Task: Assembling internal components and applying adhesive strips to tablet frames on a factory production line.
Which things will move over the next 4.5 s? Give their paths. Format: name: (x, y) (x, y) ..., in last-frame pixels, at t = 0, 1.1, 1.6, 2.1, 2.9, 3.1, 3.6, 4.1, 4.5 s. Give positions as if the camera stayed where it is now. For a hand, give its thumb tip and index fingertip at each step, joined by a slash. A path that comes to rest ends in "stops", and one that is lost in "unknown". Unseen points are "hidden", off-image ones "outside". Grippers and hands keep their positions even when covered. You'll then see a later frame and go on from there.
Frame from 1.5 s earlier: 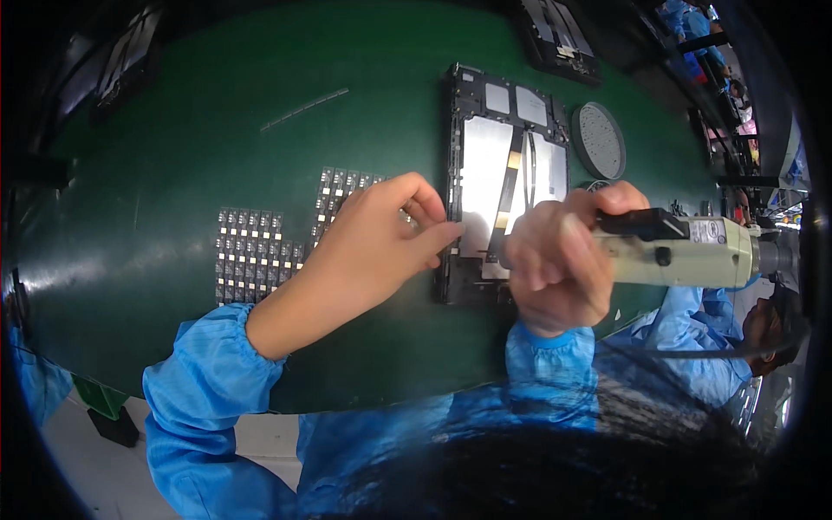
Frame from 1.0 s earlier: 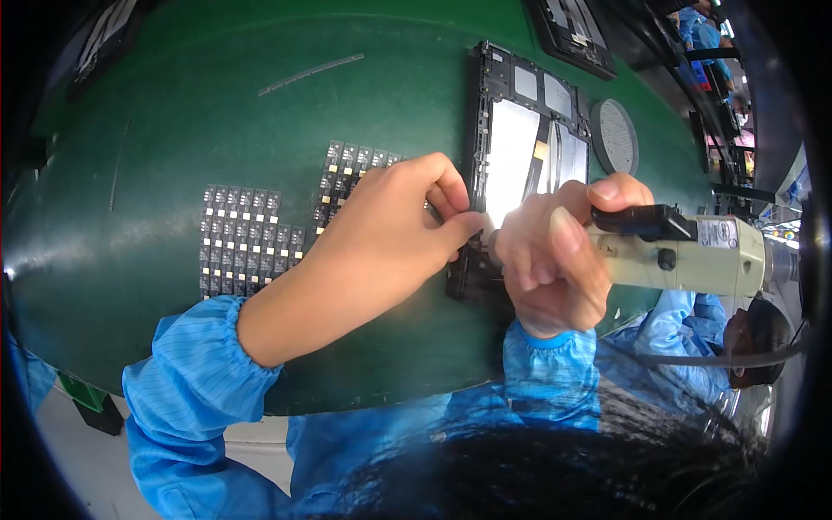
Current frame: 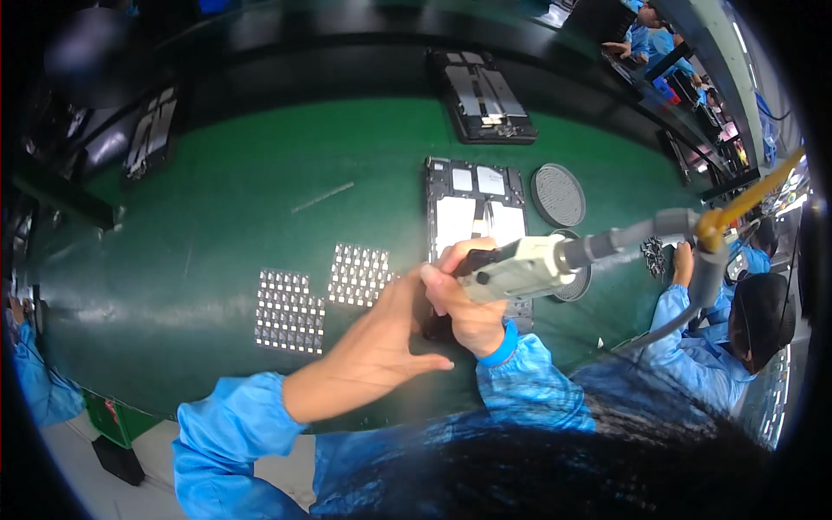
cream electric screwdriver: (520, 270) (680, 260) (665, 266) (652, 254) (658, 254) (670, 250) (654, 229) (641, 224) (642, 226)
black and silver tablet frame: (477, 237) (350, 90) (401, 102) stops
black and silver tablet frame: (484, 95) (484, 95) (481, 95) (507, 136) (533, 252) stops
left hand: (446, 358)/(431, 284) (313, 118)/(303, 113) (454, 131)/(444, 101) (482, 150)/(466, 145) (505, 321)/(497, 283) (467, 285)/(468, 245) (465, 259)/(458, 242) (508, 282)/(512, 271) (509, 284)/(509, 273)
right hand: (427, 277)/(450, 262) (648, 254)/(650, 234) (619, 254)/(628, 236) (608, 247)/(616, 231) (617, 246)/(623, 237) (639, 243)/(639, 222) (612, 227)/(607, 202) (593, 225)/(585, 200) (591, 229)/(584, 203)

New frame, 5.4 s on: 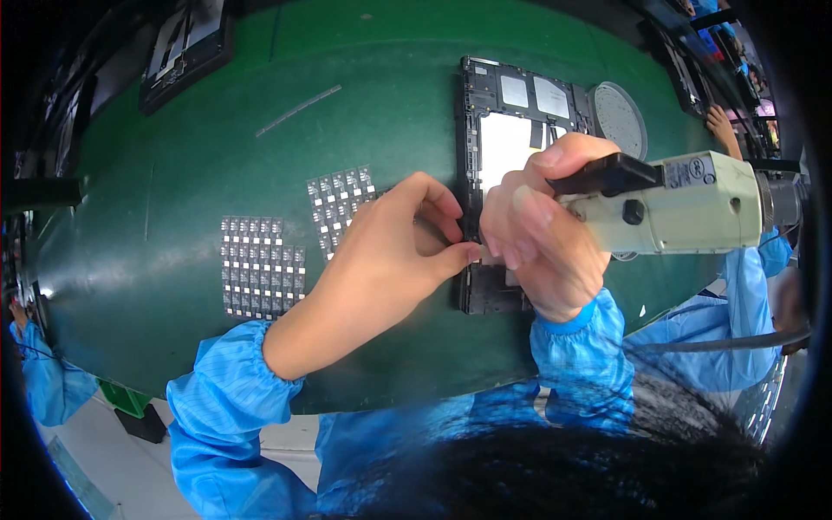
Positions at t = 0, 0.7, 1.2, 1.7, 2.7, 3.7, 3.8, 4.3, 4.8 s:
cream electric screwdriver: (670, 205) (641, 200) (628, 179) (727, 252) (720, 231) (694, 265) (720, 266) (712, 247) (666, 276)
small black circuit board: (472, 242) hidden hidden (448, 233) (453, 232) hidden hidden hidden hidden
left hand: (470, 249)/(448, 218) (467, 252)/(445, 224) (456, 253)/(440, 223) (450, 249)/(429, 226) (450, 248)/(434, 225) (468, 242)/(457, 229) (476, 244)/(467, 230) (480, 243)/(471, 224) (464, 255)/(458, 233)
right hand: (529, 200)/(545, 152) (466, 205)/(503, 177) (493, 191)/(520, 155) (672, 219)/(689, 198) (656, 198)/(669, 185) (528, 241)/(564, 182) (538, 241)/(581, 179) (545, 227)/(585, 191) (500, 256)/(548, 235)

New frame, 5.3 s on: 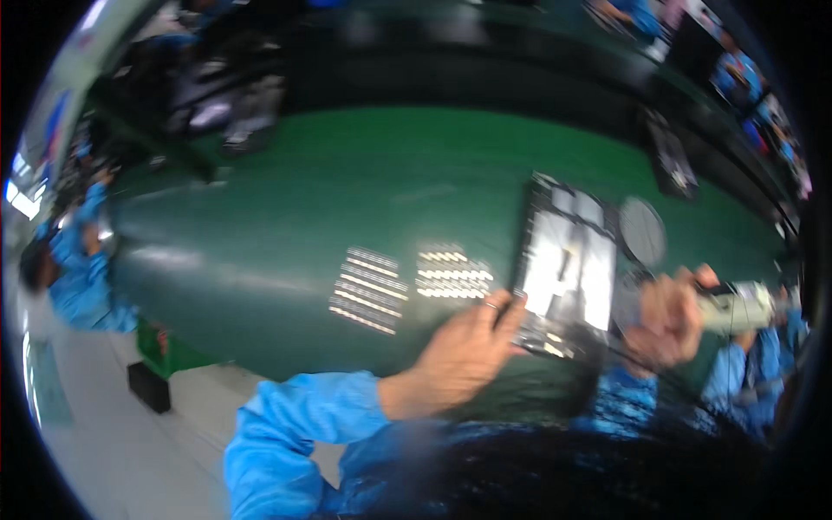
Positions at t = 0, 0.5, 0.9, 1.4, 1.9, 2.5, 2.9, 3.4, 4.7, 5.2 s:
cream electric screwdriver: (731, 307) (736, 308) (738, 306) (732, 303) (725, 309) (731, 310) (733, 311) (738, 301) (715, 268) (691, 276)
black and silver tablet frame: (567, 270) (534, 169) (488, 102) (466, 106) stops
black and silver tablet frame: (670, 153) (670, 153) (670, 153) (670, 153) (660, 158) (588, 286) (605, 295) (604, 285) stops
left hand: (517, 350)/(518, 304) (502, 192)/(481, 178) (503, 126)/(476, 112) (650, 197)/(646, 169) (638, 151)/(634, 155) (535, 336)/(515, 309) (556, 377)/(553, 337) (509, 292)/(504, 253) (574, 319)/(570, 310) (571, 322)/(559, 302)
right hand: (691, 300)/(706, 272) (701, 295)/(707, 270) (702, 288)/(711, 269) (702, 289)/(709, 273) (686, 297)/(695, 284) (690, 301)/(698, 285) (691, 299)/(702, 288) (690, 292)/(700, 271) (666, 268)/(669, 249) (625, 273)/(636, 248)

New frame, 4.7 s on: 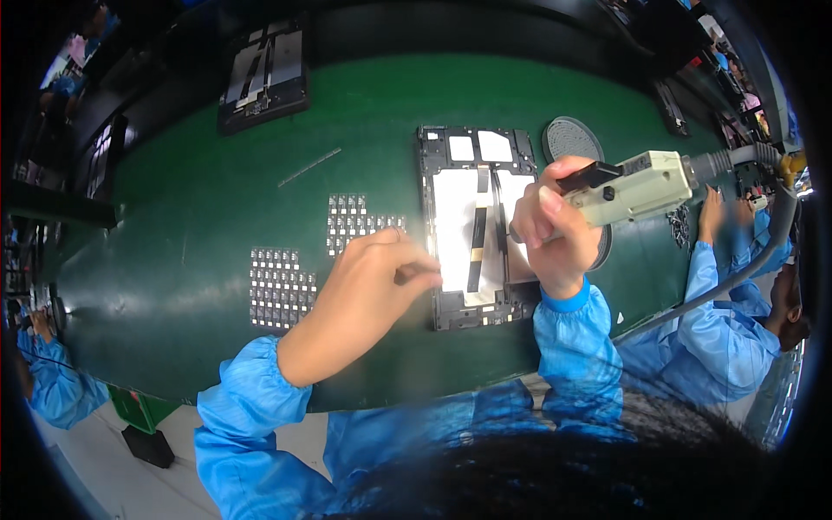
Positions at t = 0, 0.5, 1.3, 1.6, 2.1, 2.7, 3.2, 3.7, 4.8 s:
cream electric screwdriver: (634, 188) (579, 212) (550, 205) (549, 212) (545, 223) (600, 226) (687, 243) (673, 223) (537, 275)
left hand: (431, 280)/(425, 268) (430, 282)/(411, 260) (429, 286)/(413, 263) (430, 286)/(415, 263) (431, 281)/(414, 266) (423, 284)/(406, 268) (417, 286)/(402, 267) (415, 288)/(402, 269) (431, 270)/(419, 269)
right hand: (546, 197)/(551, 168) (466, 220)/(479, 180) (452, 222)/(468, 186) (447, 227)/(461, 189) (425, 242)/(443, 214) (465, 240)/(496, 201) (628, 220)/(643, 199) (612, 208)/(624, 188) (461, 278)/(477, 234)

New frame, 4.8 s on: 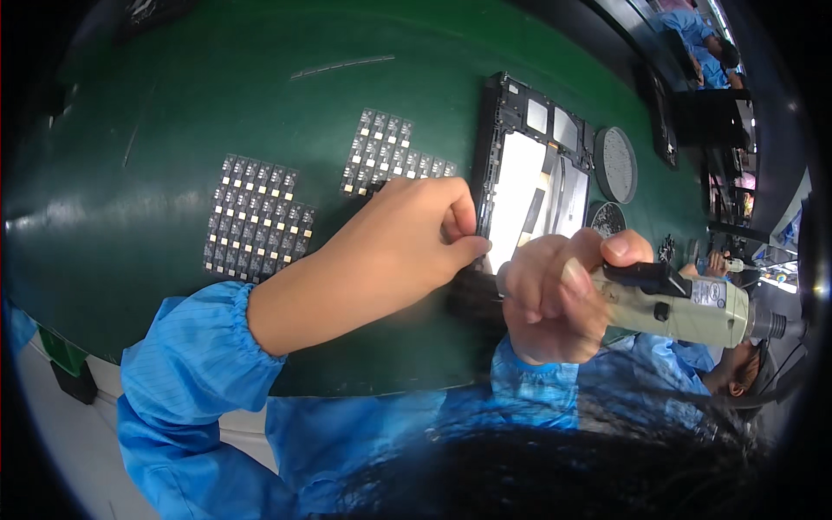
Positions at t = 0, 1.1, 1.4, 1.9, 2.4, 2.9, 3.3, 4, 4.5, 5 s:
cream electric screwdriver: (676, 307) (658, 277) (645, 295) (652, 247) (708, 281) (730, 298) (711, 274) (699, 264) (695, 250) (695, 246)
black and silver tablet frame: (533, 192) (533, 192) (533, 192) (533, 192) (541, 200) (586, 156) outside outside stops
black and silver tablet frame: (663, 123) (663, 123) (663, 123) (663, 123) (663, 123) (663, 123) (663, 123) (714, 137) (740, 149) (661, 226)
left hand: (483, 245)/(463, 238) (479, 243)/(462, 232) (463, 254)/(455, 239) (472, 331)/(498, 226) (477, 304)/(496, 232) (522, 175)/(482, 124) outside (624, 137)/(626, 104) (626, 82)/(595, 58) (478, 248)/(492, 211)
right hand: (569, 278)/(617, 238) (528, 241)/(569, 227) (504, 263)/(553, 233) (580, 238)/(598, 207) (669, 281)/(681, 245) (701, 319)/(707, 296) (684, 288)/(685, 257) (674, 279)/(674, 248) (668, 258)/(668, 230) (665, 250)/(668, 224)

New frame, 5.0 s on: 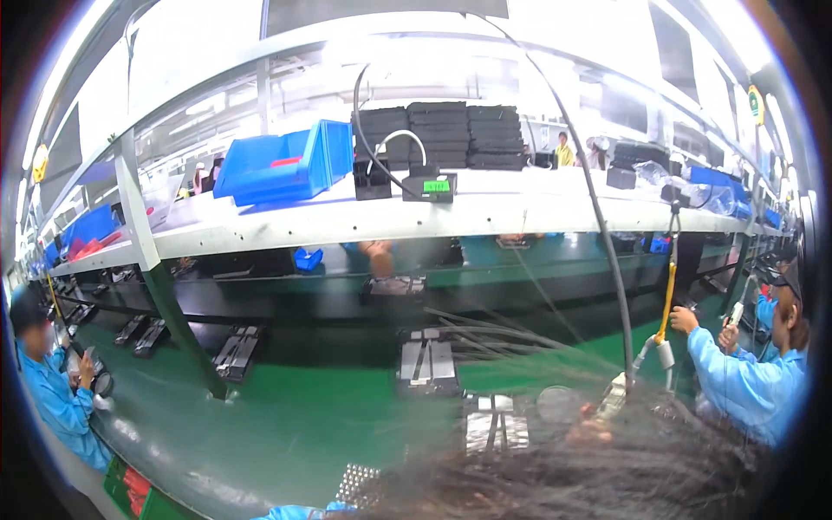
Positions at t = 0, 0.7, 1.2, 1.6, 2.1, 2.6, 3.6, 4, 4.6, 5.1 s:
cream electric screwdriver: (614, 396) (608, 396) (608, 402) (605, 405) (606, 407) (607, 413) (621, 406) (570, 420) (599, 416) (617, 412)
black and silver tablet frame: (495, 429) (490, 437) (492, 452) (496, 452) (494, 444) (491, 444) (507, 431) (505, 433) (494, 434) (498, 433)
left hand: (462, 496)/(456, 473) (485, 473)/(474, 444) (469, 500)/(453, 474) (470, 504)/(455, 477) (473, 502)/(459, 474) (474, 507)/(459, 476) (465, 489)/(464, 449) (468, 478)/(466, 445) (459, 480)/(452, 448) (467, 484)/(463, 451)
right hand: (585, 424)/(583, 409) (587, 420)/(581, 406) (590, 430)/(579, 412) (588, 432)/(577, 419) (587, 435)/(578, 421) (587, 441)/(582, 423) (587, 415)/(595, 398) (549, 433)/(548, 419) (566, 427)/(571, 417) (584, 420)/(588, 411)

